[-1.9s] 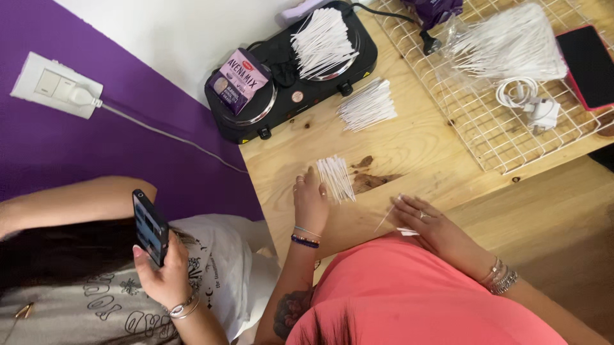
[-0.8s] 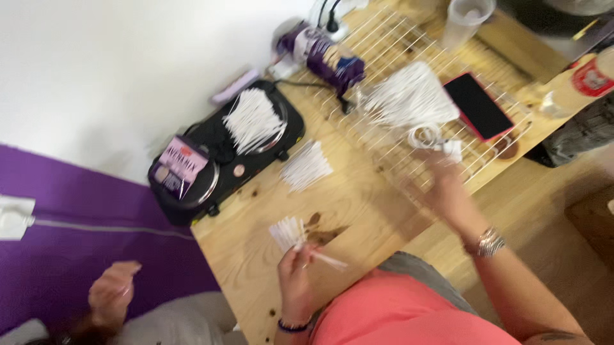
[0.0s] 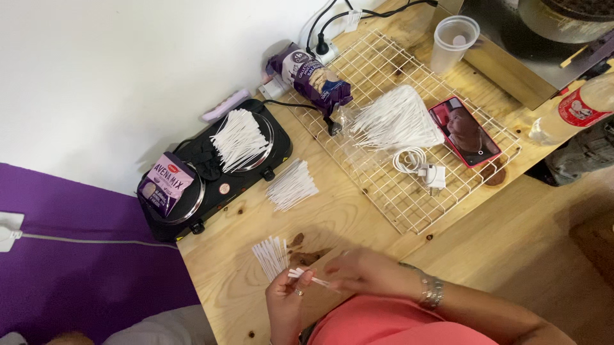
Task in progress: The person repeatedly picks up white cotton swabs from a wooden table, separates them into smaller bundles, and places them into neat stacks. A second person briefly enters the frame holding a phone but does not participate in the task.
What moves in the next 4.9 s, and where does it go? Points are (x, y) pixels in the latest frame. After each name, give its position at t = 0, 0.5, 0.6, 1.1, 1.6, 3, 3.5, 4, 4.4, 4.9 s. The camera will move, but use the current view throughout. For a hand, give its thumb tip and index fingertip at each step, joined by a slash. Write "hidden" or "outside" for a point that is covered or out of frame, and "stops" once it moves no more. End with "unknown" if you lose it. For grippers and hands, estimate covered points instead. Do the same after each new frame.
small bunch of white cotton swabs: (309, 278) (305, 277) (300, 280) (287, 268) (293, 254) hidden hidden hidden hidden hidden
left hand: (311, 272)/(310, 271) (305, 273)/(302, 270) (300, 276)/(298, 278) (278, 275)/(273, 265) (297, 295)/(287, 269) (287, 293)/(245, 258) (287, 293)/(249, 255) (278, 281)/(246, 254) (268, 276)/(252, 255) (269, 276)/(253, 257)
right hand: (331, 288)/(326, 274) (305, 283)/(304, 288) (300, 287)/(302, 294) (293, 279)/(292, 273) (293, 263)/(297, 255) (289, 278)/(278, 240) (286, 245)/(274, 214) (356, 144)/(351, 140) (371, 142)/(369, 138) (380, 142)/(368, 143)

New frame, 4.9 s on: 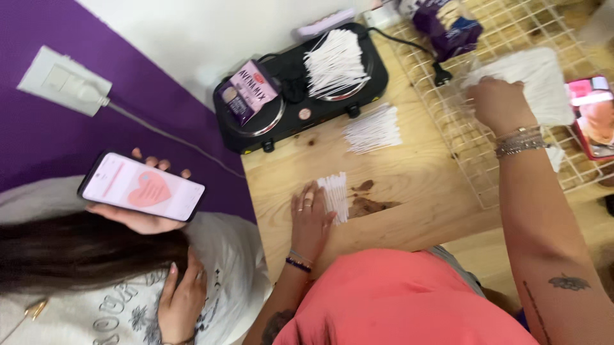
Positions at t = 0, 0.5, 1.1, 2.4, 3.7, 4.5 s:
thicker bundle of white cotton swabs: hidden hidden hidden (424, 143) (328, 233) (381, 232)
single white cotton swab: hidden hidden hidden (407, 110) hidden (401, 184)
left hand: (334, 211)/(322, 189) (337, 212)/(323, 189) (337, 211)/(323, 191) (346, 199)/(363, 198) (329, 232)/(328, 248) (385, 240)/(388, 257)
right hand: (490, 107)/(473, 105) (479, 94)/(477, 97) (470, 99)/(478, 101) (421, 168)/(416, 176) (422, 106)/(428, 95) (406, 191)/(405, 195)

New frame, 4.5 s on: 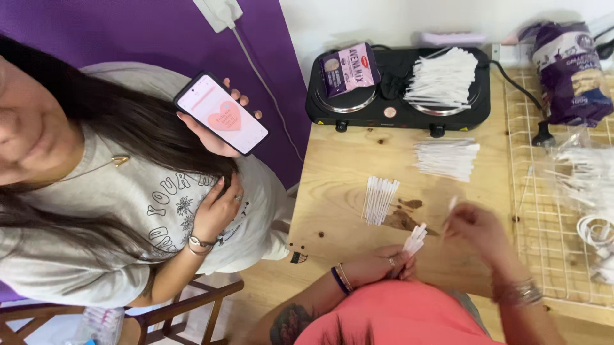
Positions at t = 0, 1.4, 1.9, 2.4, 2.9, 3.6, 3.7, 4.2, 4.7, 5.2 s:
thicker bundle of white cotton swabs: (412, 245) (371, 208) (390, 213) (382, 202) (384, 204) (376, 194) (376, 195) (395, 207) (376, 193) (386, 199)
single white cotton swab: (524, 190) hidden hidden (503, 177) (466, 185) (414, 197) hidden hidden hidden hidden
left hand: (411, 254)/(406, 269) (372, 214)/(373, 229) (392, 217)/(386, 231) (383, 208)/(379, 222) (383, 210)/(378, 224) (376, 202)/(384, 209) (380, 203)/(386, 210) (400, 217)/(405, 224) (379, 200)/(384, 210) (388, 207)/(395, 214)
right hand: (450, 224)/(448, 226) (433, 209)/(439, 199) (496, 201)/(527, 198) (507, 202)/(525, 182) (496, 203)/(502, 182) (407, 229)/(403, 209) (406, 218)/(398, 202) (401, 208)/(401, 206) (415, 188)/(416, 185) (392, 199)/(392, 192)

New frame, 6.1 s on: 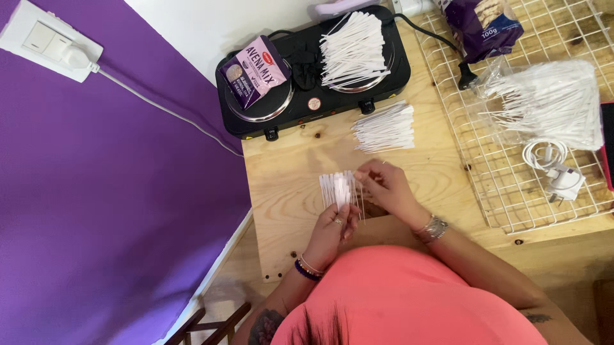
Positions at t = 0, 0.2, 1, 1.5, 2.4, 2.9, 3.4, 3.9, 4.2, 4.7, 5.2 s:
thicker bundle of white cotton swabs: (342, 198) (345, 198) (350, 203) (347, 207) (343, 205) (333, 204) (346, 212) (345, 219) (340, 211) (339, 210) (313, 202)
left hand: (345, 204)/(357, 209) (348, 201)/(361, 207) (354, 207)/(363, 214) (353, 206)/(358, 209) (347, 205)/(353, 210) (340, 202)/(345, 201) (358, 210)/(356, 206) (351, 223)/(355, 220) (346, 211)/(352, 210) (347, 210)/(354, 212) (317, 203)/(325, 206)
right hand: (356, 176)/(356, 171) (348, 203)/(348, 199) (355, 181)/(343, 174) (359, 197)/(357, 193) (356, 198)/(355, 195) (366, 184)/(368, 187) (355, 194)/(355, 196) (377, 176)/(377, 180) (361, 187)/(355, 181) (363, 184)/(365, 195) (365, 189)/(359, 181)

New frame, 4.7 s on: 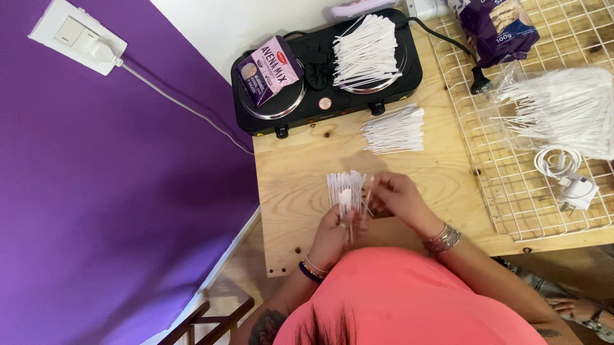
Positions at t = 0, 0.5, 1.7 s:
thicker bundle of white cotton swabs: (345, 209) (320, 200) (327, 209)
left hand: (353, 209)/(360, 212) (324, 201)/(332, 205) (336, 208)/(335, 204)
right hand: (370, 185)/(371, 195) (372, 189)/(367, 182) (340, 193)/(340, 190)

